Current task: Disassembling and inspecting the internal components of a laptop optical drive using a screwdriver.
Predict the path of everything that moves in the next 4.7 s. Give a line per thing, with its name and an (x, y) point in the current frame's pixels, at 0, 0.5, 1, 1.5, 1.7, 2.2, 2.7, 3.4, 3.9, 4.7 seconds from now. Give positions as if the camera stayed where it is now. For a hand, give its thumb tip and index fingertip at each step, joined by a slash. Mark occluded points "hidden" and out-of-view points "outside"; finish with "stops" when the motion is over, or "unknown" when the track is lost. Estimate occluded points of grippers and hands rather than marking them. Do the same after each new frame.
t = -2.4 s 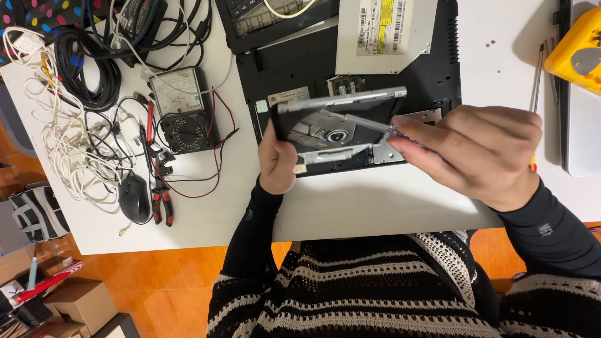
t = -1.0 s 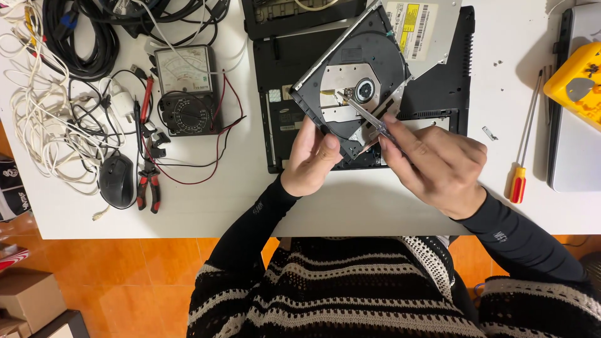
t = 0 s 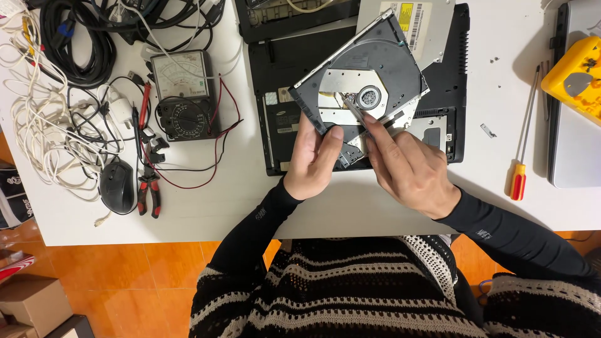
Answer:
opened optical drive: (360, 86) (350, 86) (342, 84) (355, 92) (356, 92) (368, 84) (357, 102) (356, 112) (348, 138) (350, 139)
clear-handled tester screwdriver: (366, 121) (359, 120) (413, 104) (412, 118) (477, 117) (455, 86) (426, 123) (442, 103) (414, 102) (415, 102)
left hand: (338, 130)/(335, 93) (336, 130)/(329, 94) (329, 133)/(313, 94) (334, 139)/(317, 100) (334, 138)/(318, 96) (354, 124)/(307, 65) (372, 137)/(313, 75) (328, 121)/(315, 108) (283, 120)/(316, 107) (284, 107)/(355, 98)
right hand: (371, 140)/(371, 116) (368, 137)/(366, 114) (412, 117)/(429, 89) (414, 128)/(426, 111) (446, 124)/(469, 104) (423, 101)/(426, 109) (394, 127)/(413, 130) (399, 114)/(415, 113) (389, 121)/(396, 119) (390, 113)/(398, 109)

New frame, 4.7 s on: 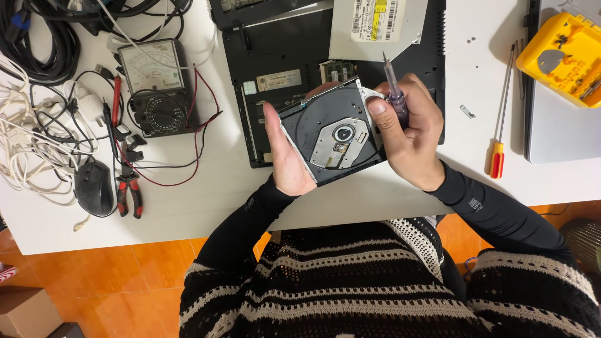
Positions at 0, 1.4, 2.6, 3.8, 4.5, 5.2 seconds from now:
opened optical drive: (332, 132) (341, 132) (335, 152) (337, 165) (333, 88) (317, 92)
clear-handled tester screwdriver: (395, 92) (417, 84) (411, 130) (419, 115) (394, 72) (378, 96)
left hand: (263, 102)/(336, 90) (266, 108)/(350, 95) (294, 148)/(351, 116) (316, 135)/(362, 126) (278, 70)/(304, 39) (274, 71)/(290, 60)
right hand: (371, 104)/(379, 100) (390, 97)/(390, 102) (395, 135)/(391, 127) (407, 128)/(398, 113) (369, 89)/(374, 97) (360, 110)/(369, 108)

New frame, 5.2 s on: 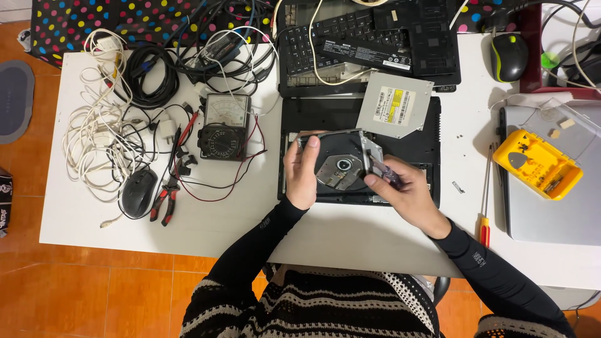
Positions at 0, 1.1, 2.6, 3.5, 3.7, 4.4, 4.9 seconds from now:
opened optical drive: (340, 161) (352, 144) (306, 146) (311, 150) (320, 158) stops
clear-handled tester screwdriver: (383, 171) (438, 167) (373, 177) (355, 182) (357, 181) (367, 167) (375, 162)
left hand: (314, 140)/(325, 137) (327, 155)/(324, 112) (281, 137)/(297, 103) (282, 142)/(310, 103) (296, 153)/(323, 109) (275, 141)/(336, 107) (272, 144)/(346, 111)
right hand: (370, 178)/(376, 179) (415, 151)/(410, 148) (361, 184)/(360, 167) (355, 185)/(354, 169) (356, 185)/(355, 170) (368, 174)/(369, 160) (376, 168)/(375, 155)

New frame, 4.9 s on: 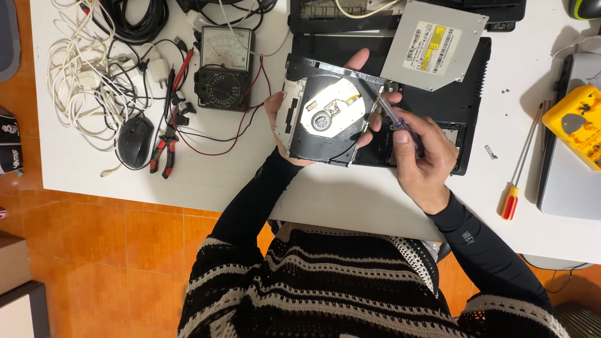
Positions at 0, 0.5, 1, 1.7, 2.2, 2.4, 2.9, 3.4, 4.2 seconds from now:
opened optical drive: (330, 110) (333, 111) (313, 113) (373, 108) (373, 102) (374, 104) (373, 100) (354, 88) (342, 71)
clear-handled tester screwdriver: (397, 121) (397, 116) (395, 121) (502, 80) (489, 83) (494, 90) (440, 79) (423, 95) (483, 80)
left hand: (268, 93)/(369, 51) (275, 94)/(371, 51) (276, 151)/(297, 56) (341, 117)/(338, 85) (364, 120)/(368, 105) (363, 124)/(365, 104) (362, 127)/(366, 101) (347, 116)/(347, 93) (324, 107)/(329, 72)
right hand: (397, 129)/(398, 113) (402, 130)/(402, 115) (370, 138)/(368, 131) (439, 92)/(430, 112) (444, 96)/(425, 91) (488, 93)/(442, 88) (437, 99)/(441, 80) (423, 109)/(429, 97) (473, 93)/(491, 72)

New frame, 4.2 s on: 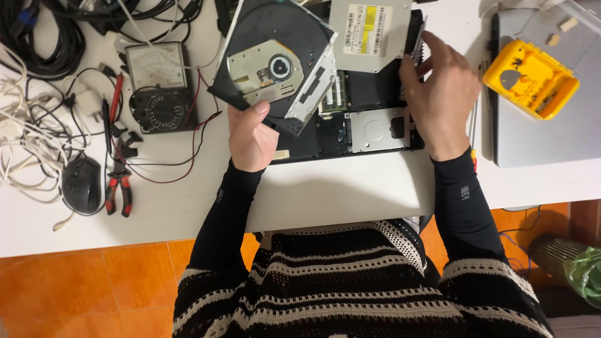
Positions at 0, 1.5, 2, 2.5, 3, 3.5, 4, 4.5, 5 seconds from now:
opened optical drive: (275, 64) (310, 74) (322, 96) (326, 107) (330, 116) (333, 126) (332, 110) (331, 105) (328, 101)
clear-handled tester screwdriver: (416, 52) (404, 69) stops
left hand: (265, 107)/(262, 68) (304, 118)/(300, 83) (326, 131)/(324, 108) (330, 141)/(322, 111) (332, 145)/(315, 109) (335, 149)/(320, 116) (335, 143)/(324, 110) (334, 135)/(333, 110) (332, 132)/(333, 113)
right hand: (414, 61)/(427, 36) (471, 92)/(473, 88) (360, 119)/(368, 109) (350, 129)/(361, 117) (355, 136)/(366, 120) (355, 136)/(377, 120) (357, 122)/(393, 88) (357, 116)/(383, 82) (386, 105)/(404, 75)

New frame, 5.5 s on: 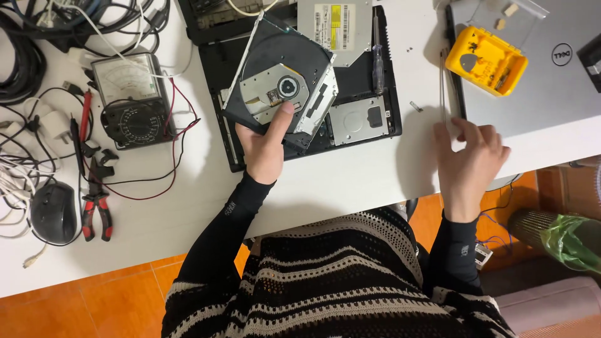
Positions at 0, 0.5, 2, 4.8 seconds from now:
opened optical drive: (281, 83) (285, 87) (295, 116) (305, 112)
long screwdriver with yellow and red handle: (444, 108) (453, 130) (441, 79) hidden
left hand: (289, 109)/(280, 90) (294, 112)/(285, 93) (294, 150)/(292, 130) (306, 147)/(302, 124)
right hand: (443, 130)/(454, 127) (459, 145)/(462, 150) (458, 90)/(472, 81) unknown

